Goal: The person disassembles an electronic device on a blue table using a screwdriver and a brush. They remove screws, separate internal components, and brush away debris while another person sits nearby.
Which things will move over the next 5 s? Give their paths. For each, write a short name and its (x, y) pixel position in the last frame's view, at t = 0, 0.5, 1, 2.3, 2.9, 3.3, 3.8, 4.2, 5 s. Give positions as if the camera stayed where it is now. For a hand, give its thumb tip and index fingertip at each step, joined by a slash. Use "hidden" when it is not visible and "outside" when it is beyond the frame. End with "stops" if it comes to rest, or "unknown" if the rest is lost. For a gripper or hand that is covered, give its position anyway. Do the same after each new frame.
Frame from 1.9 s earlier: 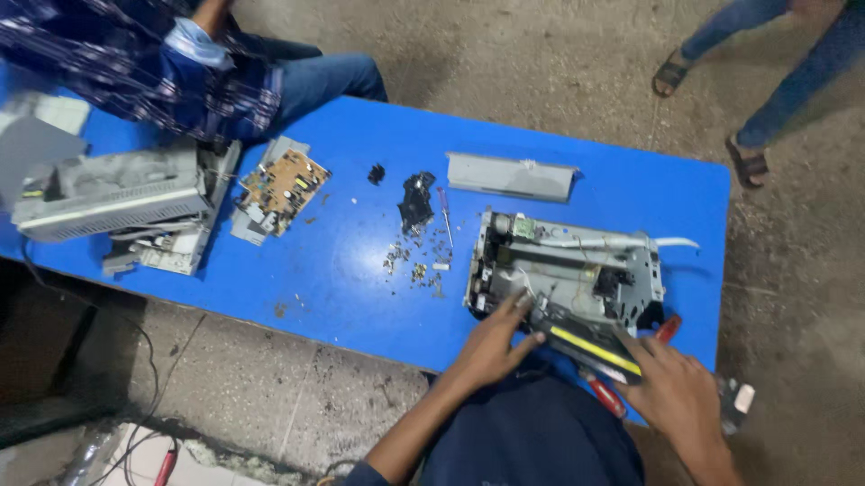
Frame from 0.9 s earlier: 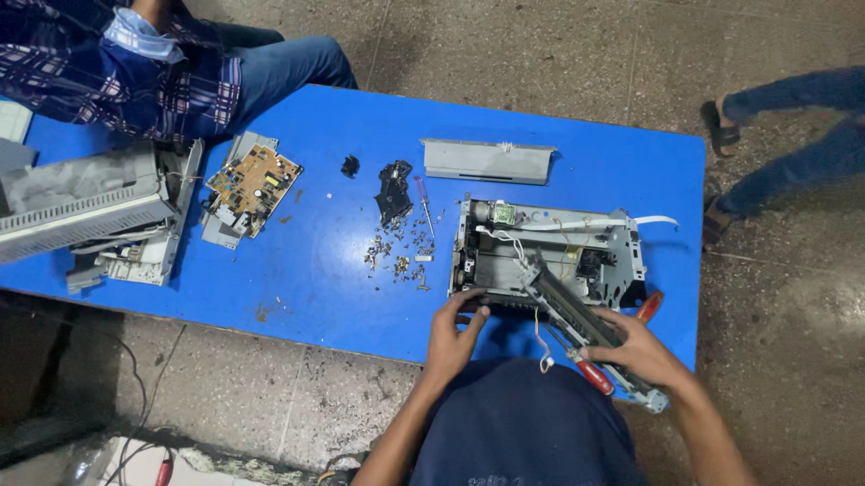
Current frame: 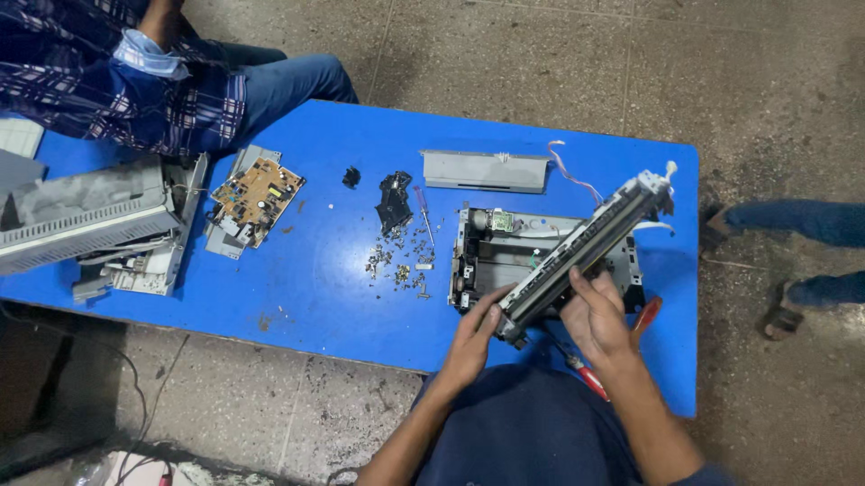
long black printer fuser assembly with yellow label and white wires: (581, 254) (572, 297) (542, 319) (554, 305) (553, 302) (553, 310) (574, 328) (566, 278) (575, 265)
left hand: (500, 306)/(516, 286) (549, 326)/(568, 284) (522, 324)/(540, 300) (534, 309)/(557, 285) (531, 308)/(546, 290) (540, 363)/(548, 350) (447, 316)/(446, 297) (568, 299)/(536, 247) (573, 284)/(592, 238)
right hand: (573, 271)/(569, 252) (572, 319)/(569, 306) (555, 350)/(542, 348) (577, 330)/(573, 286) (576, 329)/(570, 289) (578, 333)/(578, 297) (602, 351)/(588, 316) (597, 305)/(579, 290) (583, 327)/(589, 306)

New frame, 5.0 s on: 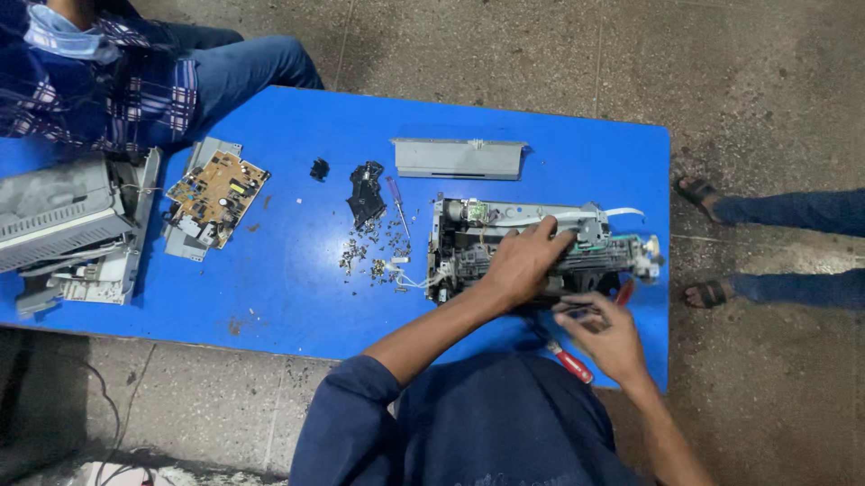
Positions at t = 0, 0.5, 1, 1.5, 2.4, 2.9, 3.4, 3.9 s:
long black printer fuser assembly with yellow label and white wires: (551, 261) (580, 233) (546, 242) (565, 295) (527, 311) (523, 306) stops
left hand: (550, 280)/(568, 232) (566, 276)/(556, 218) (573, 258)/(526, 224) (541, 291)/(534, 276) (494, 316)/(502, 315) (491, 339)/(485, 305) (490, 313)/(504, 281) (491, 313)/(505, 281)
right hand: (560, 321)/(565, 299) (551, 313)/(571, 272) (557, 318)/(563, 272) (609, 323)/(580, 299) (534, 335)/(520, 288) (532, 328)/(515, 284) (521, 325)/(516, 282) (520, 324)/(515, 286)

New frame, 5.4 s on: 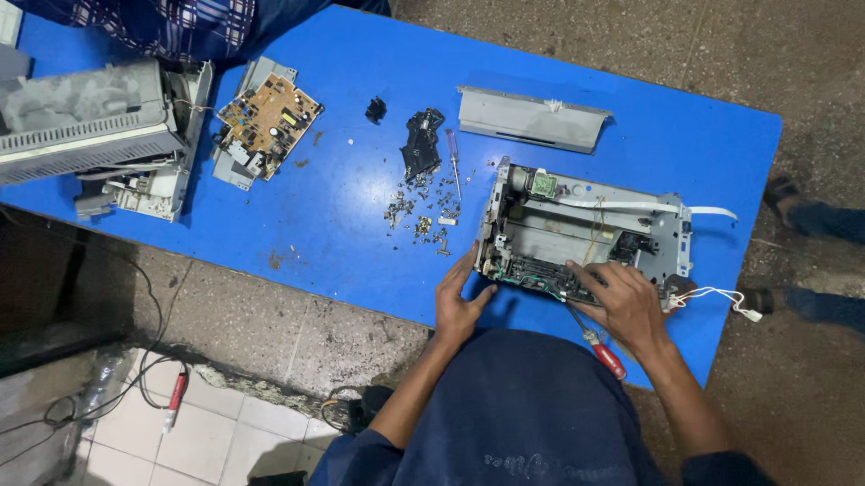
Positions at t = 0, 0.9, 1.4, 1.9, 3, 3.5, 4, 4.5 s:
long black printer fuser assembly with yellow label and white wires: (574, 285) (581, 288) (589, 292) (598, 360) (582, 354) (606, 276) (604, 251) (585, 218)
left hand: (496, 290)/(475, 247) (549, 306)/(571, 272) (555, 313)/(573, 272) (555, 364)/(585, 323) (540, 370)/(566, 323) (569, 309)/(582, 256) (564, 289)/(570, 239) (545, 267)/(538, 216)
right hand: (571, 309)/(569, 264) (692, 310)/(728, 292) (712, 324)/(745, 314) (698, 284)/(695, 270) (665, 335)/(657, 326) (597, 347)/(599, 337) (574, 324)/(591, 311) (613, 305)/(609, 303)

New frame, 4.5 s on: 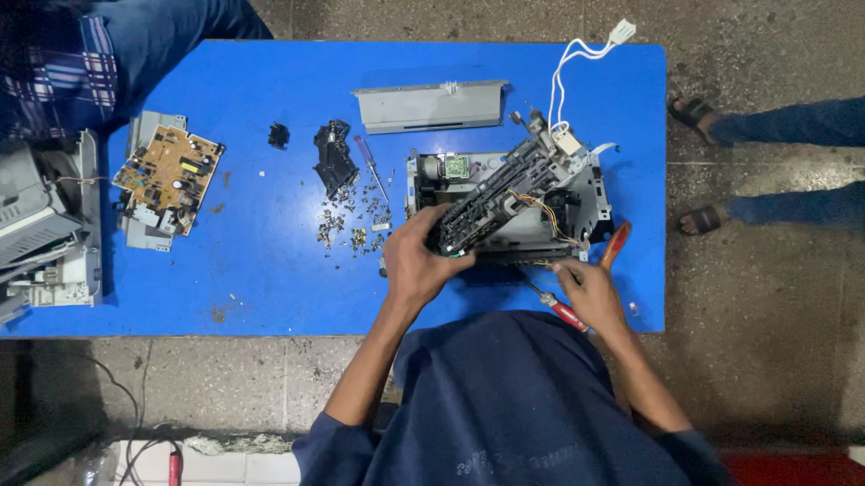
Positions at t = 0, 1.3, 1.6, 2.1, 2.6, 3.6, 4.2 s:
long black printer fuser assembly with yellow label and white wires: (495, 196) (530, 233) (543, 256) (532, 263) (536, 259) (527, 264) (529, 265)
left hand: (470, 252)/(450, 205) (500, 276)/(491, 225) (511, 287)/(522, 238) (501, 286)/(517, 247) (505, 283)/(520, 245) (502, 275)/(516, 249) (502, 283)/(514, 252)
right hand: (556, 267)/(554, 265) (552, 290)/(553, 283) (558, 309)/(555, 301) (563, 308)/(561, 301) (560, 308)/(558, 303) (562, 306)/(562, 299) (563, 305)/(565, 298)

